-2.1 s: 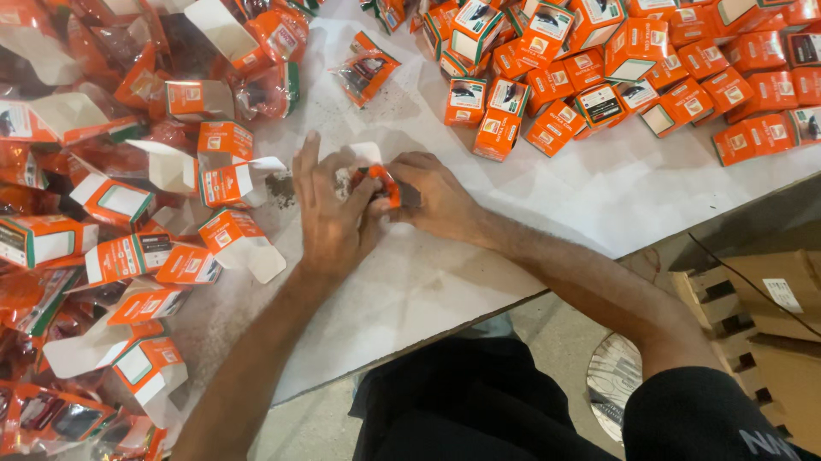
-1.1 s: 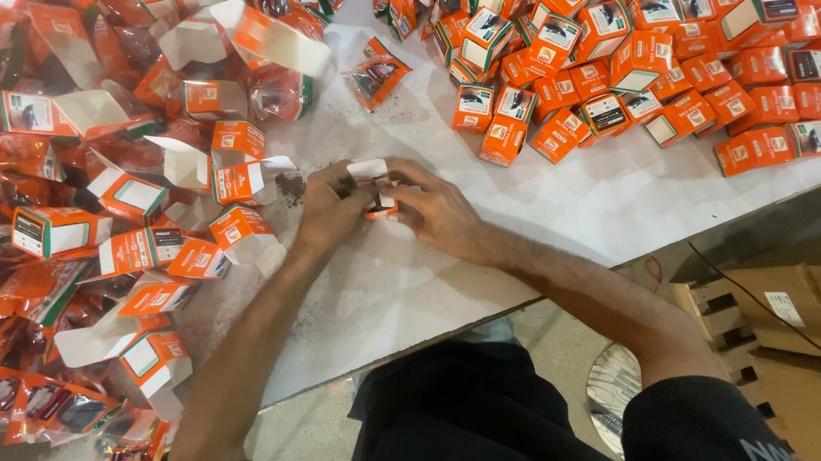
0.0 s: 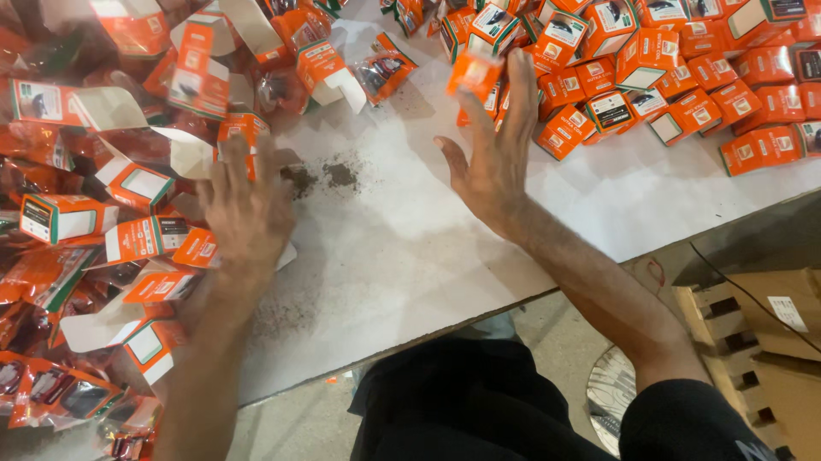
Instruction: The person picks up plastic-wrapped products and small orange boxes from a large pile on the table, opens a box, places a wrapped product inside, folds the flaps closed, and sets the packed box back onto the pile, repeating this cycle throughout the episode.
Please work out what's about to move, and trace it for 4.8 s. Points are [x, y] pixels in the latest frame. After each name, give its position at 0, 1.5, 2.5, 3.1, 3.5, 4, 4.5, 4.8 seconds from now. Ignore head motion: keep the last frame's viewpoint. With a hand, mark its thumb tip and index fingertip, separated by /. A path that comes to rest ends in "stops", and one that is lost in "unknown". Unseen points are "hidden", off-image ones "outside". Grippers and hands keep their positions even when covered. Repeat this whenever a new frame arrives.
small orange box: [476, 74] [530, 73] stops
small orange box: hidden [385, 187] [381, 197] [382, 194] [510, 42] [489, 54] stops
small orange box: hidden hidden hidden [299, 187] [286, 191] [389, 158] [381, 181] [378, 187]
small orange box: [325, 70] [325, 70] [325, 70] [325, 70] [325, 70] [325, 70] [430, 79] [397, 99]
plastic-wrapped product: [382, 70] [390, 190] hidden hidden hidden hidden hidden hidden
plastic-wrapped product: [280, 92] [280, 92] [280, 92] [280, 92] [280, 92] [298, 84] [298, 82] [383, 190]
left hand: [280, 186]/[262, 144] [380, 198]/[379, 183] [371, 188]/[374, 171] [386, 225]/[379, 208] [301, 200]/[266, 169] [311, 94]/[290, 71] [299, 113]/[278, 89] [361, 205]/[362, 194]
right hand: [435, 144]/[451, 106] [393, 220]/[389, 173] [392, 219]/[391, 185] [396, 218]/[388, 206] [411, 169]/[427, 131] [400, 194]/[409, 141] [403, 207]/[388, 161] [396, 211]/[383, 165]

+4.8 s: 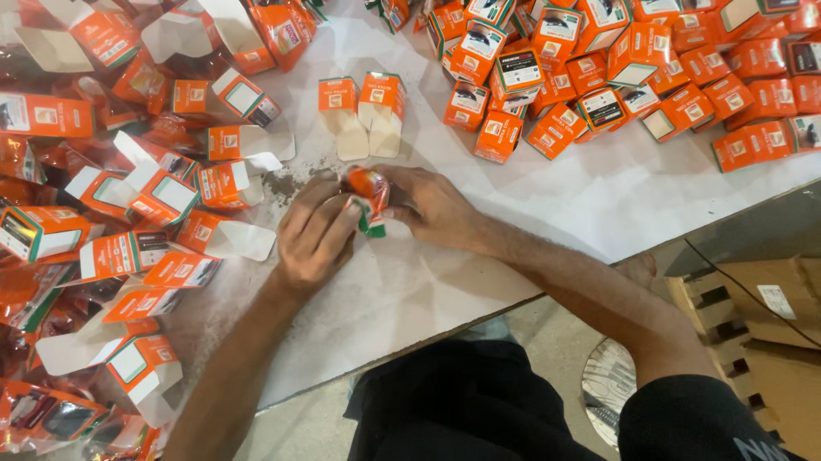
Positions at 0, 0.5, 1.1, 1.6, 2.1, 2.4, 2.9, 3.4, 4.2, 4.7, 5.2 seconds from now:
small orange box: [366, 192] [364, 186] [361, 192] [365, 193] [373, 195] [374, 201] [556, 37] stops
small orange box: [339, 105] [339, 105] [339, 105] [339, 105] [339, 105] [339, 105] [335, 92] [402, 138] [380, 179] [368, 195] [368, 203]
plastic-wrapped product: hidden hidden hidden hidden hidden hidden hidden hidden [282, 13] [370, 204] [372, 204]
left hand: [348, 211]/[348, 202] [374, 201]/[365, 183] [365, 181]/[359, 173] [364, 185]/[365, 176] [370, 210]/[366, 197] [373, 225]/[367, 211] [364, 112]/[355, 90] [291, 23]/outside [270, 1]/outside [377, 223]/[378, 196] [378, 194]/[368, 178]
right hand: [385, 215]/[370, 169] [394, 218]/[371, 169] [391, 214]/[370, 179] [389, 214]/[382, 191] [387, 217]/[387, 180] [389, 219]/[375, 203] [426, 135]/[439, 91] [399, 174]/[429, 111] [388, 212]/[388, 163] [387, 233]/[378, 184] [385, 233]/[386, 175]

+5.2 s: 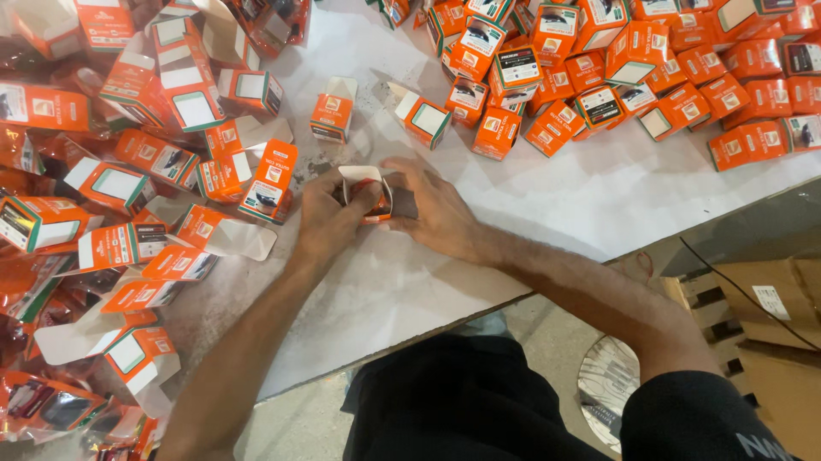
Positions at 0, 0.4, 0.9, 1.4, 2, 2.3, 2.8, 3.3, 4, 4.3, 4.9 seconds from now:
small orange box: [367, 197] [367, 197] [374, 203] [380, 201] [376, 206] [529, 69] hidden hidden hidden hidden hidden
small orange box: [332, 114] [332, 114] [332, 114] [332, 114] [332, 114] [332, 114] [332, 114] [336, 107] [408, 169] [403, 173] [394, 190]
small orange box: [423, 117] [423, 117] [423, 117] [423, 117] [423, 117] [423, 117] [363, 18] [380, 16] stops
small orange box: hidden hidden hidden hidden hidden hidden hidden [734, 30] [621, 106] stops
plastic-wrapped product: hidden hidden hidden hidden hidden hidden hidden hidden hidden [297, 23] [393, 194]
left hand: [376, 189]/[367, 173] [345, 195]/[360, 185] [376, 226]/[372, 197] [374, 232]/[374, 209] [366, 228]/[370, 207] [423, 234]/[423, 196] [547, 135]/[492, 52] [348, 135]/[310, 84] [313, 14]/outside [314, 52]/[300, 34] [404, 214]/[393, 189]
right hand: [383, 227]/[385, 170] [387, 225]/[374, 190] [384, 222]/[394, 186] [382, 222]/[382, 180] [379, 229]/[368, 191] [499, 111]/[511, 66] [543, 132]/[592, 69] [595, 53]/[618, 95] [411, 197]/[410, 149] [409, 205]/[410, 154] [402, 225]/[400, 182]

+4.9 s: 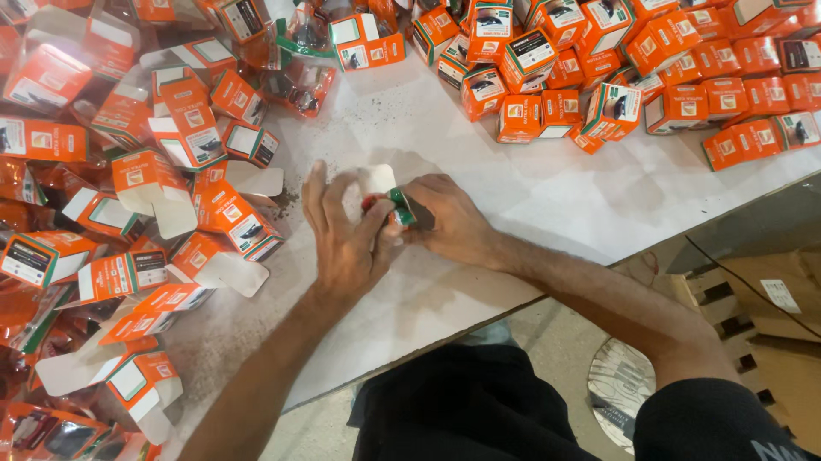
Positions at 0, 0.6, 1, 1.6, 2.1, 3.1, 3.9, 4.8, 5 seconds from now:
small orange box: [389, 205] [381, 208] [387, 211] [391, 212] [529, 109] stops
small orange box: [239, 220] [239, 220] [239, 220] [239, 220] [231, 213] [400, 149] [382, 186] [367, 192] [365, 191]
plastic-wrapped product: [305, 87] [305, 87] [305, 87] [305, 87] [305, 87] [361, 149] [391, 205] [374, 194] [372, 192]
left hand: [400, 228]/[388, 205] [385, 208]/[380, 203] [382, 203]/[384, 189] [392, 240]/[386, 227] [277, 222]/[230, 206] [342, 164]/[356, 136] [385, 208]/[384, 186] [378, 197]/[372, 185] [378, 200]/[372, 183]
right hand: [399, 239]/[396, 196] [409, 232]/[389, 197] [407, 229]/[403, 210] [404, 231]/[394, 205] [386, 228]/[388, 173] [399, 163]/[386, 94] [396, 173]/[370, 170] [391, 224]/[386, 164] [393, 223]/[371, 178]

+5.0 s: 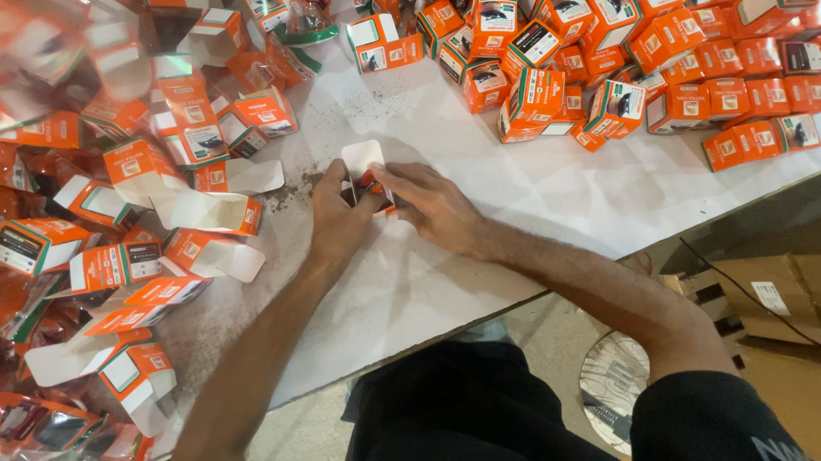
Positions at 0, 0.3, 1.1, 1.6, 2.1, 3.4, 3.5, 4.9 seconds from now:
small orange box: [386, 45] [386, 45] [386, 45] [393, 50] [414, 116] [372, 182] [375, 181] [487, 57]
small orange box: [266, 114] [266, 114] [266, 114] [266, 114] [266, 114] [266, 114] [266, 114] [253, 131]
plastic-wrapped product: [287, 60] [287, 60] [287, 60] [287, 60] [288, 53] [373, 184] hidden hidden
left hand: [378, 194]/[372, 177] [356, 187]/[361, 181] [385, 224]/[377, 205] [376, 84]/[363, 23] [304, 89]/[283, 27] [378, 171]/[374, 167] [369, 178]/[371, 169] [270, 145]/[240, 96]
right hand: [393, 217]/[372, 171] [396, 215]/[370, 182] [397, 216]/[385, 197] [415, 149]/[423, 109] [405, 157]/[416, 110] [395, 209]/[389, 166] [400, 207]/[379, 172] [439, 130]/[452, 93]

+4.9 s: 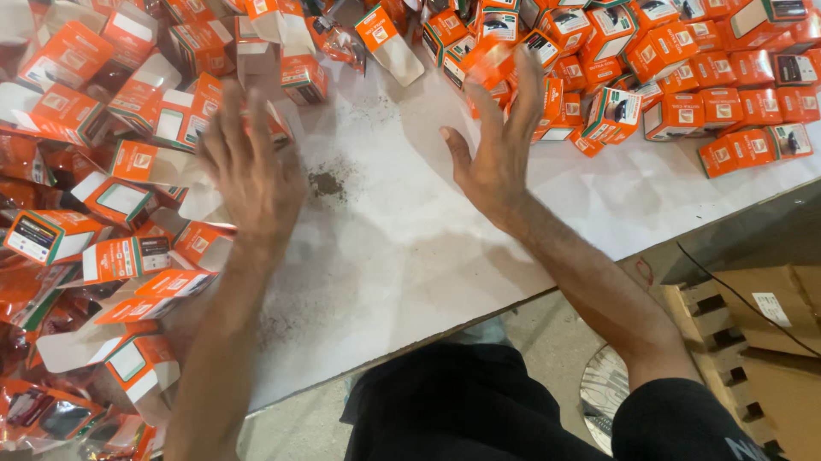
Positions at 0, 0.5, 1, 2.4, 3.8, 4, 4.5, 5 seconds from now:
small orange box: [489, 64] [449, 84] stops
small orange box: [267, 125] [410, 105] [414, 130] [371, 172] [383, 180] [382, 182] [375, 183] [381, 190]
plastic-wrapped product: [337, 41] [337, 41] [334, 34] [375, 173] [390, 187] [387, 186] hidden hidden
left hand: [279, 145]/[252, 97] [395, 95]/[402, 89] [347, 85]/[361, 63] [384, 197]/[369, 162] [386, 188]/[386, 178] [385, 186]/[369, 163] [381, 189]/[370, 181] [377, 189]/[377, 171]
right hand: [442, 133]/[456, 97] [400, 163]/[426, 112] [432, 145]/[419, 129] [379, 212]/[368, 155] [399, 216]/[398, 138] [400, 213]/[398, 151] [411, 212]/[383, 175] [405, 215]/[392, 181]

